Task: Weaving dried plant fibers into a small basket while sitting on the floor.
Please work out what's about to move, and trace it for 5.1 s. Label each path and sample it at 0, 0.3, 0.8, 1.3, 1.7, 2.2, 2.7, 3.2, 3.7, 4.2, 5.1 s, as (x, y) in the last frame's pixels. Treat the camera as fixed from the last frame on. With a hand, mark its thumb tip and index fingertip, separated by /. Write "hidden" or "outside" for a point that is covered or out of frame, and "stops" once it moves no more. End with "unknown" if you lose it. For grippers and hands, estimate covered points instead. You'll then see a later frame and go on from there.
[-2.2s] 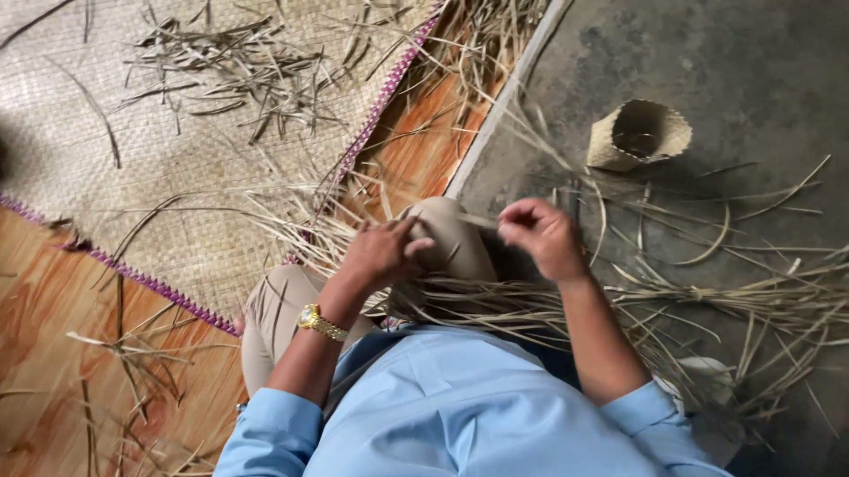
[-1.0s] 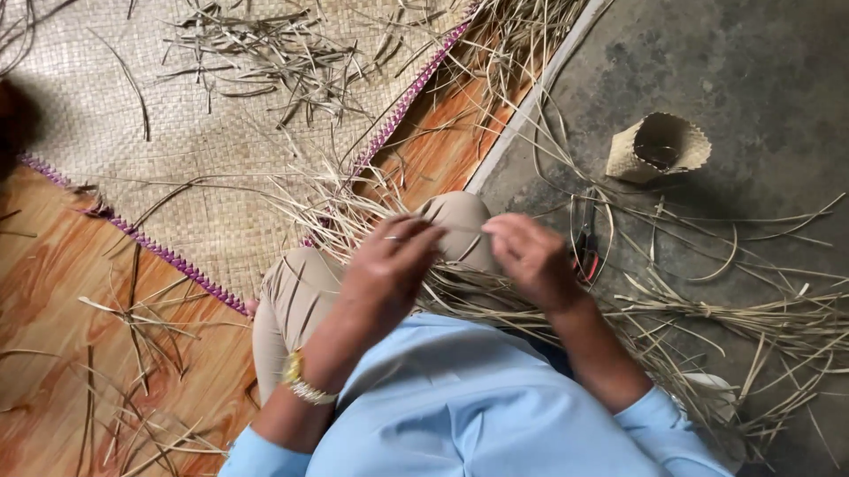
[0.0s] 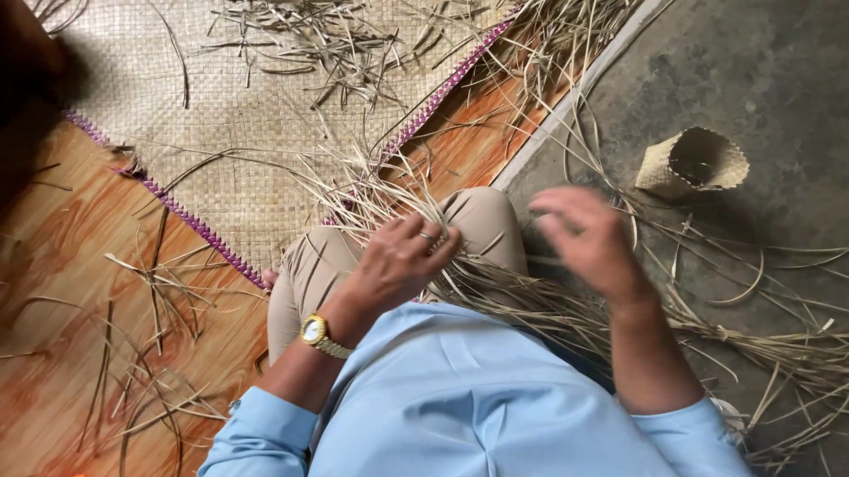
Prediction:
single dried fiber strand: (458, 233) (478, 251) (600, 222) (498, 237) (463, 237) (506, 203) (482, 203) (448, 219) (449, 234) (537, 191) (427, 217)
left hand: (446, 239)/(451, 235) (466, 248)/(470, 239) (285, 181)/(291, 173) (461, 231)/(460, 227) (458, 232)/(464, 240) (403, 243)/(404, 239) (390, 232)/(383, 236) (399, 235)/(389, 243) (439, 243)/(442, 227) (336, 224)/(345, 219) (405, 217)/(401, 228)
right hand: (551, 217)/(538, 209) (481, 253)/(483, 266) (600, 241)/(595, 242) (527, 236)/(528, 232) (475, 236)/(468, 222) (599, 185)/(589, 187) (583, 186)/(573, 171) (487, 212)/(483, 211) (458, 235)/(456, 237) (610, 192)/(604, 194) (573, 201)/(567, 186)

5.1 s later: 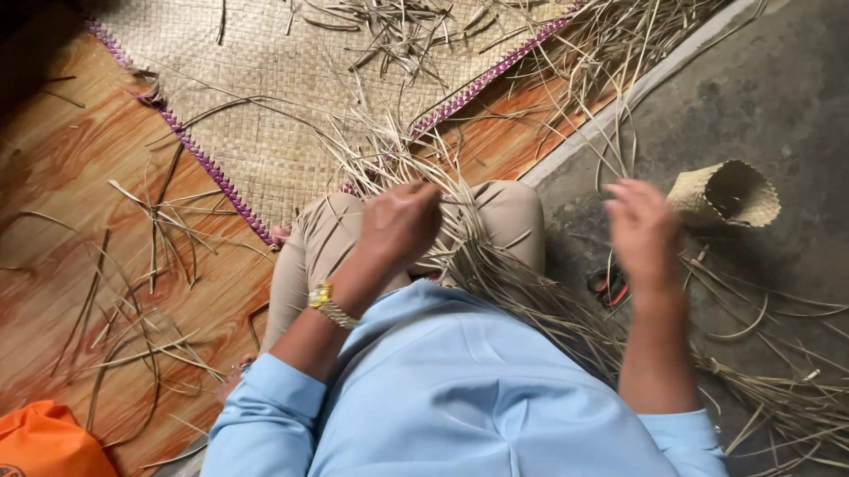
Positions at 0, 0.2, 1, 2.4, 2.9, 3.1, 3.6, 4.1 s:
single dried fiber strand: (458, 201) (492, 227) hidden (732, 274) (518, 222) (528, 229) (512, 229) (465, 220)
left hand: (435, 198)/(429, 209) (476, 221)/(468, 222) (344, 142)/(357, 130) (266, 168)/(269, 160) (481, 212)/(480, 212) (505, 228)/(492, 238) (510, 226)/(508, 216) (407, 135)/(415, 123)
right hand: (606, 209)/(604, 193) (504, 233)/(502, 226) (608, 212)/(601, 216) (778, 220)/(793, 215) (558, 224)/(558, 224) (544, 231)/(543, 228) (507, 237)/(505, 233) (511, 285)/(508, 280)

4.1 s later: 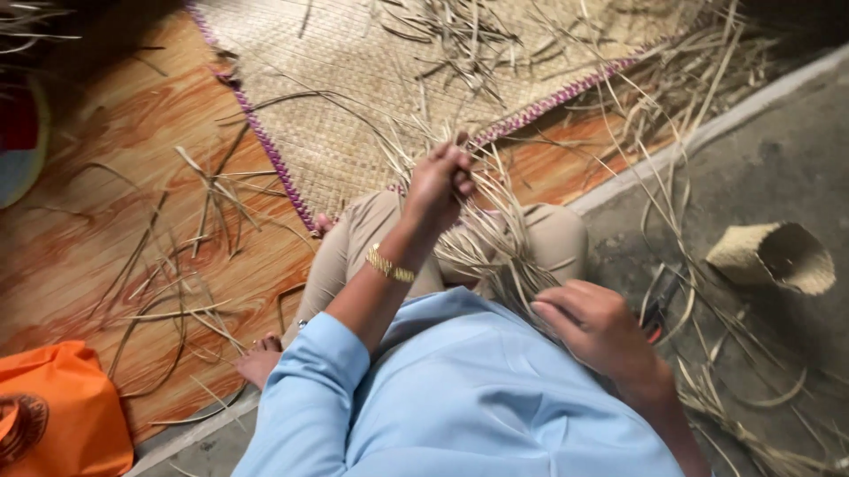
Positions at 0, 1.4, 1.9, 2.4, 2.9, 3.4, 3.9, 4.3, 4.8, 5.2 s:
single dried fiber strand: (501, 238) (614, 260) (570, 245) (557, 252) (603, 257) (562, 270) (522, 237) (513, 254) (509, 239) (545, 233)
left hand: (457, 149)/(464, 139) (389, 151)/(348, 126) (565, 262)/(572, 243) (558, 259)/(564, 243) (532, 261)/(541, 256) (557, 282)/(554, 277) (481, 185)/(481, 186) (498, 222)/(503, 221) (503, 245)/(496, 258) (503, 247)/(498, 261)
right hand: (541, 308)/(538, 303) (665, 285)/(663, 258) (591, 246)/(595, 220) (573, 247)/(571, 233) (700, 234)/(721, 228) (565, 275)/(549, 284) (546, 280)/(546, 296) (522, 283)/(511, 279) (514, 251)/(511, 244) (588, 227)/(588, 228)

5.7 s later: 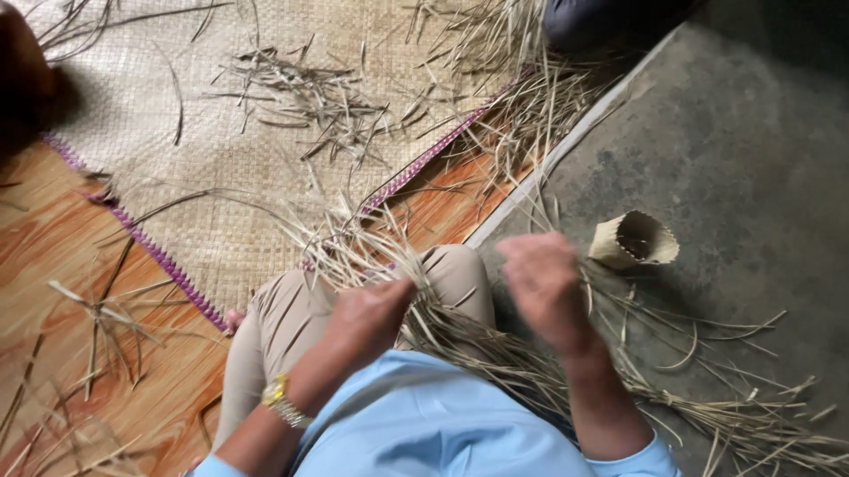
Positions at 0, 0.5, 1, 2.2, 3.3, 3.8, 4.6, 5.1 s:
single dried fiber strand: (458, 268) (432, 286) (439, 298) (453, 276) (437, 288) stops
left hand: (404, 297)/(402, 295) (411, 290)/(402, 289) (263, 248)/(274, 234) (427, 289)/(431, 286) (423, 292)/(428, 289) (424, 291)/(430, 290) (432, 300)/(431, 297) (427, 298)/(429, 299)
right hand: (509, 259)/(503, 248) (445, 287)/(445, 287) (458, 297)/(457, 295) (469, 270)/(466, 265) (446, 293)/(444, 285) (435, 294)/(436, 287) (428, 292)/(432, 281) (429, 315)/(429, 307)

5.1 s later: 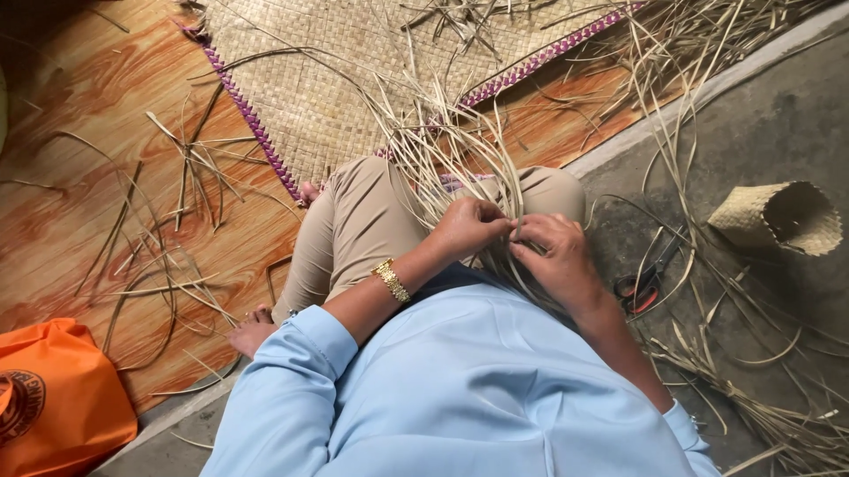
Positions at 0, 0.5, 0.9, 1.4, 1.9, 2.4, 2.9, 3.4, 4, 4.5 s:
large bundle of dried plant fibers: (507, 245) (507, 245) (517, 245) (522, 245) (509, 240) (524, 220) (536, 196) (527, 202) (533, 203) (516, 206)
single dried fiber strand: (517, 223) (511, 234) (584, 208) (524, 229) (513, 215) (498, 242) (517, 219) (516, 209) (507, 224) (505, 208)
left hand: (506, 230)/(506, 231) (505, 232)/(506, 230) (496, 239)/(494, 239) (499, 234)/(501, 234) (514, 213)/(496, 225) (509, 188)/(495, 196) (515, 181)/(497, 209) (506, 185)/(494, 208) (509, 210)/(490, 226) (514, 213)/(494, 218)
right hand: (507, 249)/(509, 241) (513, 249)/(520, 242) (659, 196)/(652, 210) (540, 224)/(543, 214) (516, 234)/(520, 230) (494, 268)/(499, 273) (522, 248)/(525, 248) (521, 224)/(525, 219) (503, 247)/(504, 247) (516, 203)/(513, 198)

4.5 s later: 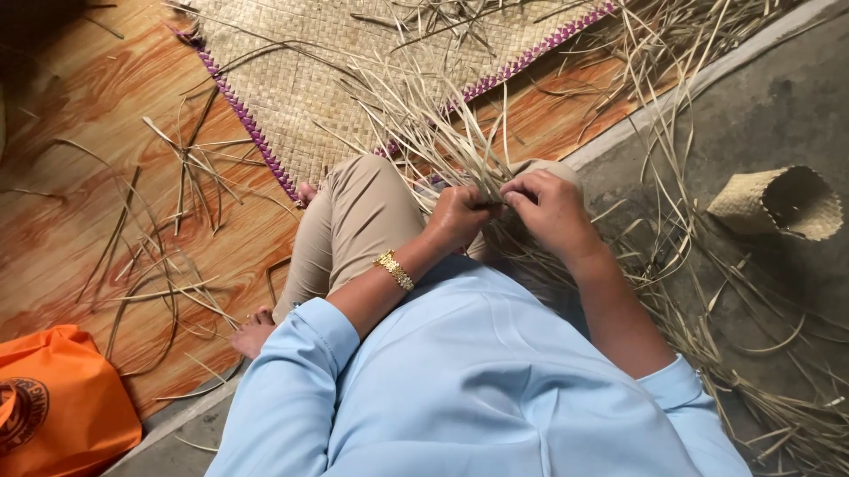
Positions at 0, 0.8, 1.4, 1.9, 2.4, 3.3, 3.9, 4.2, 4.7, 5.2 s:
large bundle of dried plant fibers: (507, 201) (527, 200) (532, 198) (519, 201) (500, 206) (486, 207) (485, 211) (486, 214) (503, 214) (528, 216)
single dried fiber strand: (499, 203) (471, 214) (448, 224) (516, 189) (496, 193) (485, 201) (479, 203) (483, 206) (513, 211) (555, 191)
left hand: (508, 208)/(489, 213) (517, 204)/(500, 206) (533, 201)/(509, 209) (515, 194)/(500, 210) (493, 195)/(473, 191) (477, 212)/(476, 210) (457, 201)/(463, 198) (469, 215)/(469, 211) (481, 211)/(489, 202) (509, 229)/(513, 223)
right hand: (509, 198)/(506, 192) (449, 215)/(447, 209) (366, 269)/(348, 272) (523, 194)/(517, 173) (508, 210)/(504, 188) (497, 210)/(486, 181) (492, 210)/(490, 183) (494, 212)/(492, 187) (533, 221)/(529, 210) (560, 193)/(562, 172)

